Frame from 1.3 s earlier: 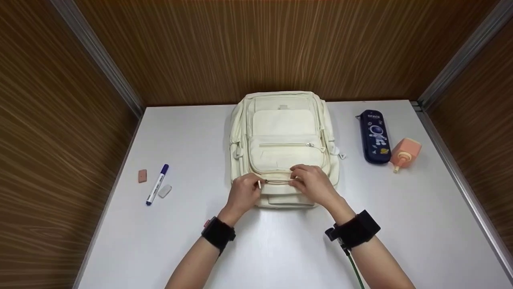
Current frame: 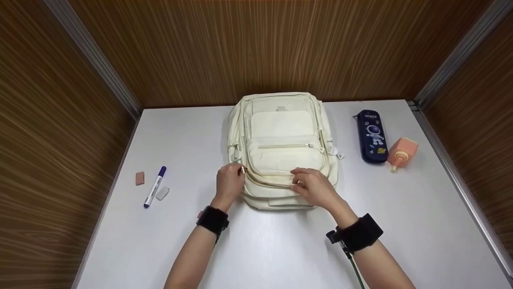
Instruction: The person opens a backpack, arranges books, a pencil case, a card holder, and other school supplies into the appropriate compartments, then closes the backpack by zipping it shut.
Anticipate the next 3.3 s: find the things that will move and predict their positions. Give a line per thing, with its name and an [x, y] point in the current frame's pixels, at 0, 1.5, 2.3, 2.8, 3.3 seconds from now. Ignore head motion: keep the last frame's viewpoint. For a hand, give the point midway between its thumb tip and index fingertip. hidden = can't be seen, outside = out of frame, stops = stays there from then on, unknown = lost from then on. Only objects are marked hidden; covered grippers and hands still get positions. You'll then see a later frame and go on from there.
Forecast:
cream backpack: [282, 149] [282, 150] [281, 153] [283, 158] [283, 162]
left hand: [248, 168] [244, 138] [269, 164] [272, 154] [268, 134]
right hand: [296, 185] [299, 182] [301, 163] [307, 148] [314, 124]

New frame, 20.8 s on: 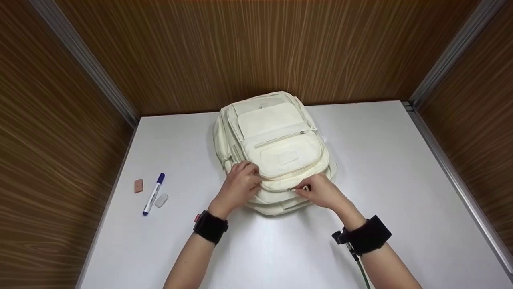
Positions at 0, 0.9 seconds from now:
left hand: [266, 182] [284, 189]
right hand: [299, 190] [313, 186]

